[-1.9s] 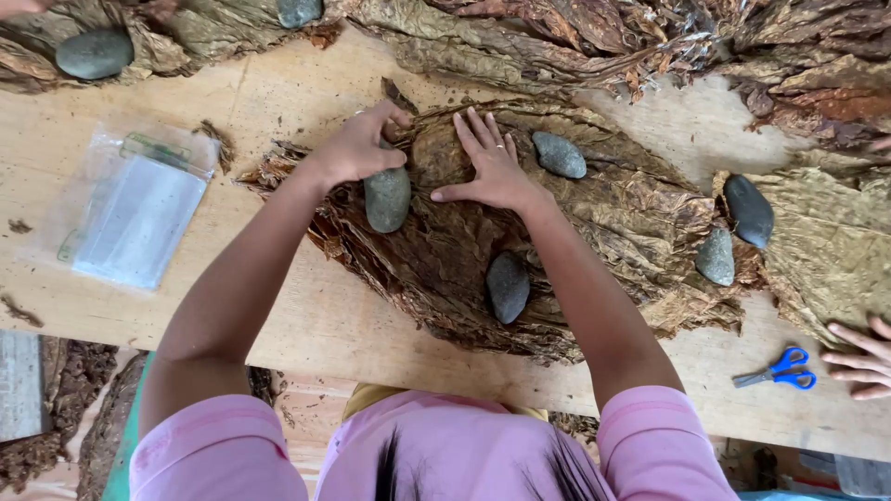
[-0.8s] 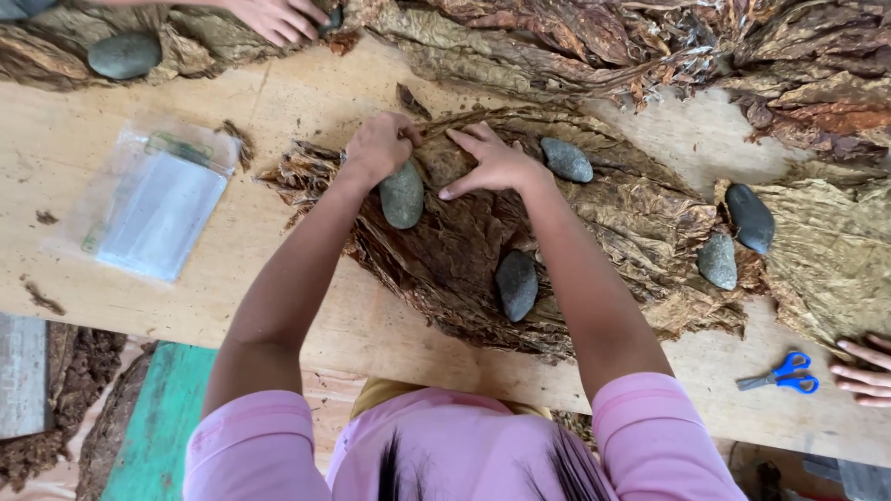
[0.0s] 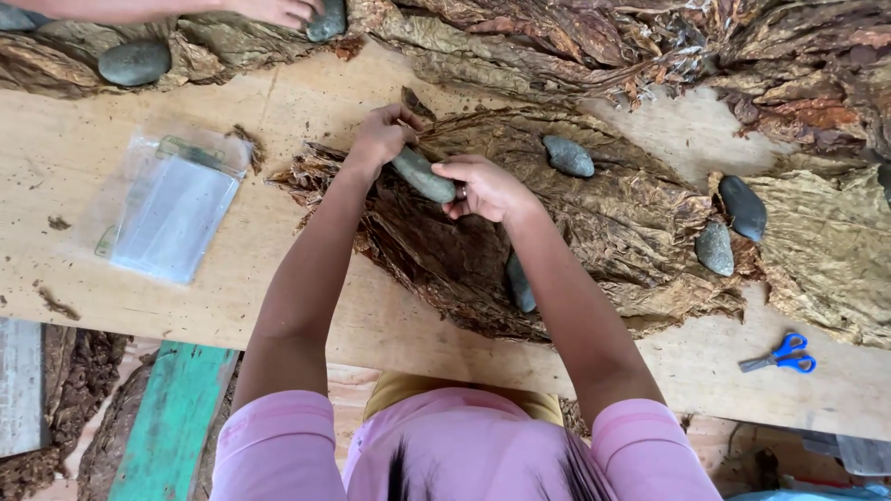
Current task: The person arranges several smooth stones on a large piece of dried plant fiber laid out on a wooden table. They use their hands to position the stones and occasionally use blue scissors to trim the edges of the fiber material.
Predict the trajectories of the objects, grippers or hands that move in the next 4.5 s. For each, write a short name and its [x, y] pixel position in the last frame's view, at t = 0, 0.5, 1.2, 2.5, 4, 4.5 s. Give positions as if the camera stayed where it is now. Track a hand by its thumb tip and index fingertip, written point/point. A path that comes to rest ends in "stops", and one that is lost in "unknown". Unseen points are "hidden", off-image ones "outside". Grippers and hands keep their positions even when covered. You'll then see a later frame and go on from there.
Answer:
large green-gray stone: [422, 174] [442, 151] hidden [446, 164] stops
broad brown dried leaf: [564, 220] [558, 217] [606, 215] [604, 215] [546, 211] [532, 209]
left hand: [416, 142]/[424, 131] [408, 149]/[418, 138] [510, 133]/[534, 107] [580, 291]/[586, 292] [646, 277]/[673, 240] [649, 277]/[681, 247]
right hand: [431, 167]/[429, 171] [446, 156]/[454, 156] [424, 197]/[439, 190] [647, 298]/[643, 295] [683, 191]/[702, 182] [704, 196]/[718, 187]

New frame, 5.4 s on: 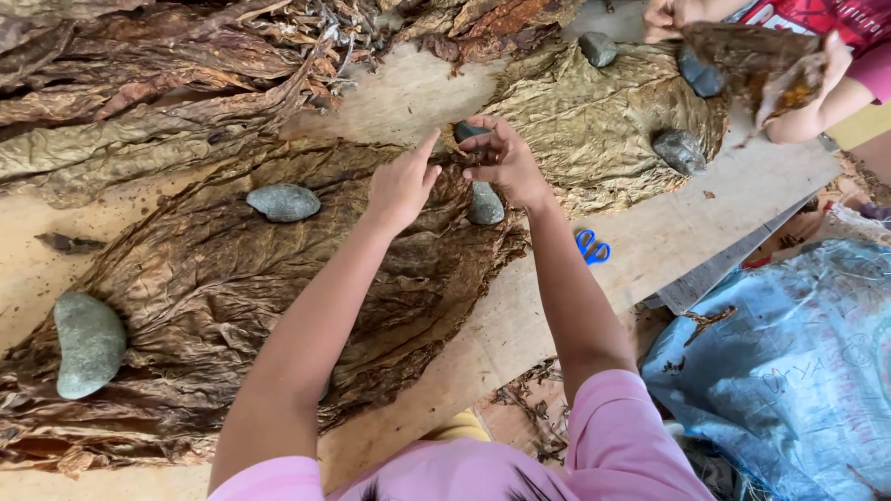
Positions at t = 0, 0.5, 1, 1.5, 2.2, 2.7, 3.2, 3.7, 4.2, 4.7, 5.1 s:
small speckled gray stone: [484, 203] [484, 203] [484, 203] [484, 203] [484, 203] [484, 203] [484, 203] [481, 198] [437, 189] [453, 168] [432, 192]
left hand: [439, 169]/[438, 136] [466, 159]/[465, 145] [469, 124]/[460, 132] [464, 179]/[458, 177] [449, 225]/[451, 221] [443, 239]/[435, 180] [444, 239]/[452, 188] [444, 243]/[426, 170] [443, 245]/[423, 165] [441, 240]/[421, 171] [434, 233]/[420, 167]
right hand: [459, 179]/[470, 118] [480, 155]/[480, 152] [479, 144]/[477, 147] [479, 133]/[477, 142] [469, 152]/[475, 152] [474, 152]/[478, 152] [481, 190]/[480, 180] [471, 225]/[487, 175] [436, 207]/[455, 170] [445, 188]/[467, 158] [430, 210]/[451, 176]

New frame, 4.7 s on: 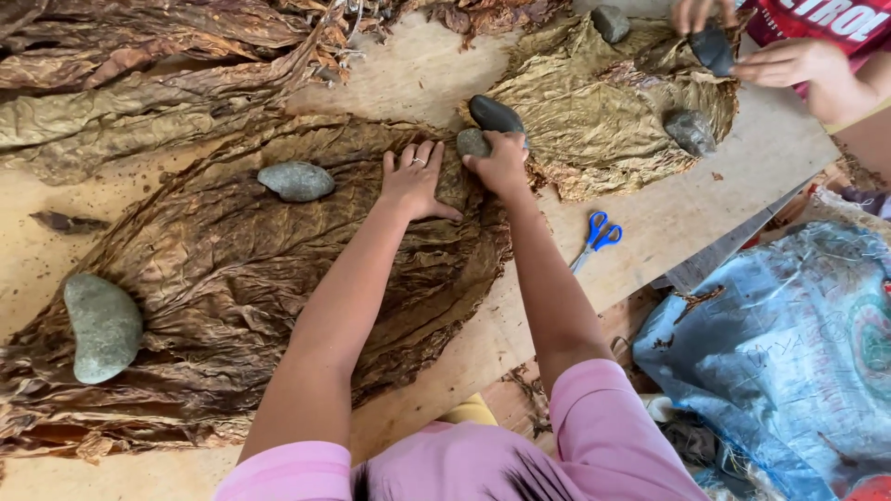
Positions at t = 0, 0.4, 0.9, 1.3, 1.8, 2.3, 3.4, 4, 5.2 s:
small speckled gray stone: [473, 145] [454, 169] [470, 157] [444, 163] [455, 167] stops
broad brown dried leaf: [292, 264] [292, 264] [292, 264] [292, 264] [326, 256] [327, 263] [333, 267] [315, 252] [309, 288]
left hand: [461, 218]/[439, 147] [453, 211]/[438, 143] [424, 250]/[402, 182] [420, 200]/[401, 176] [353, 150]/[353, 157] [376, 162]/[373, 147] [400, 139]/[396, 133] [445, 311]/[440, 279] [428, 351]/[433, 353]
right hand: [461, 165]/[483, 135] [447, 188]/[468, 153] [460, 173]/[482, 143] [438, 184]/[455, 149] [379, 215]/[390, 175] [371, 214]/[386, 170] [373, 204]/[390, 158] [490, 217]/[480, 204] [397, 297]/[381, 253]

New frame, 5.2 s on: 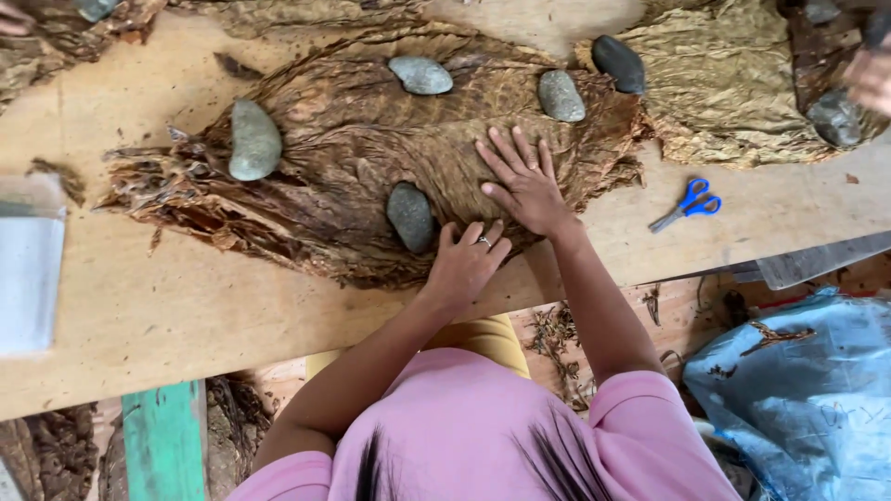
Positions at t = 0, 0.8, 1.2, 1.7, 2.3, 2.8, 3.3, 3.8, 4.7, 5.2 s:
dark gray oval stone: [411, 217] [426, 199] [498, 182] [505, 177] [505, 173] [448, 217] [446, 216] [461, 217] stops
left hand: [495, 246]/[500, 248] [493, 238]/[499, 253] [508, 250]/[514, 243] [432, 231]/[425, 216] [431, 247]/[453, 246] [430, 275]/[436, 276] [311, 253]/[316, 250] [306, 275]/[311, 267] [355, 243]/[326, 182] [359, 84]/[376, 66]
right hand: [481, 188]/[477, 145] [416, 201]/[416, 148] [511, 175]/[505, 143] [523, 172]/[514, 140] [518, 167]/[509, 138] [428, 236]/[437, 192] [413, 244]/[420, 198] [357, 271]/[358, 257] [398, 269]/[381, 230] [408, 87]/[420, 50]

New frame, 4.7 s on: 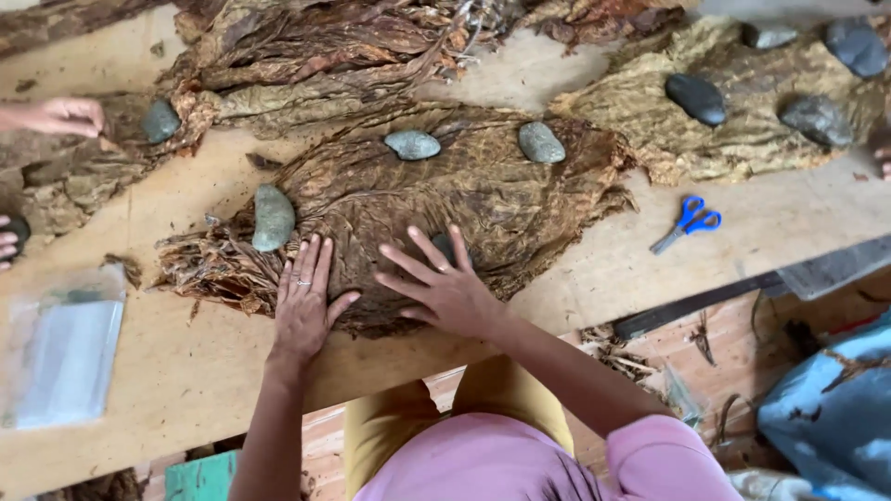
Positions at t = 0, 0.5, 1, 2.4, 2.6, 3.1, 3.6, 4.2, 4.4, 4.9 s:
flat blue-gray stone: [412, 145] [404, 140] [481, 89] [453, 135] [453, 132] [467, 123] [468, 125] [450, 110] [407, 143] [409, 142]
left hand: [359, 295]/[328, 243] [349, 159]/[362, 144] [393, 144]/[391, 144] [481, 120]/[476, 128] [482, 113]/[481, 113] [399, 96]/[401, 107] [367, 123]/[369, 124] [394, 135]/[397, 124] [395, 132]/[398, 121] [342, 138]/[345, 126]
right hand: [395, 313]/[374, 277] [402, 159]/[409, 129] [484, 77]/[480, 88] [459, 163]/[458, 131] [458, 152]/[456, 130] [460, 138]/[473, 113] [465, 143]/[476, 115] [449, 132]/[458, 101] [411, 169]/[411, 135] [411, 162]/[408, 135]

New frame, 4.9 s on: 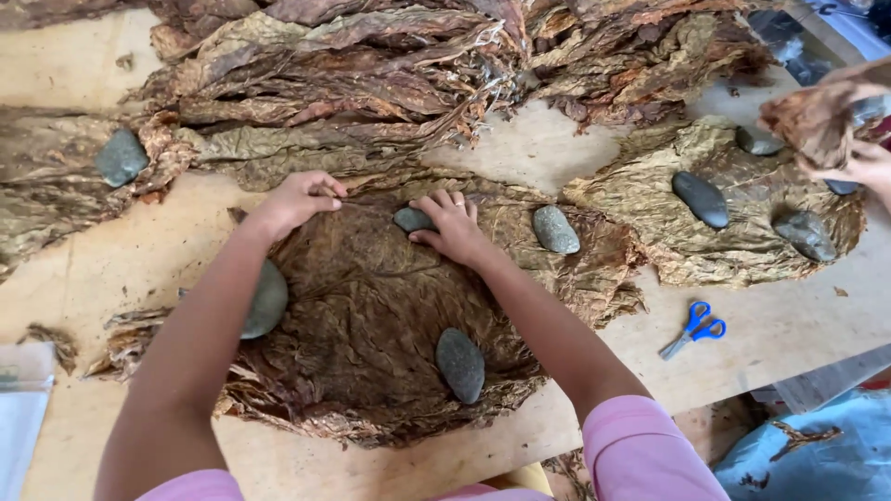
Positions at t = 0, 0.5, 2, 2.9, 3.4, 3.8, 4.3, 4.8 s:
blue scissors: [695, 327] [695, 327] [695, 327] [695, 327] [695, 327] [695, 327] [692, 334] [687, 344]
broad brown dried leaf: [404, 285] [414, 303] stops
long folded dried leaf: [320, 149] [320, 149] [340, 154] [516, 119] [495, 188] [481, 233] [612, 236] [614, 274]
left hand: [340, 207]/[344, 192] [427, 339]/[398, 264] [417, 349]/[399, 266] [418, 347]/[399, 263] [425, 331]/[377, 248] [347, 297]/[317, 273] [659, 253]/[674, 239] [727, 315]/[731, 305]
right hand: [411, 236]/[410, 206] [412, 234]/[413, 203] [453, 109]/[479, 126] outside unknown

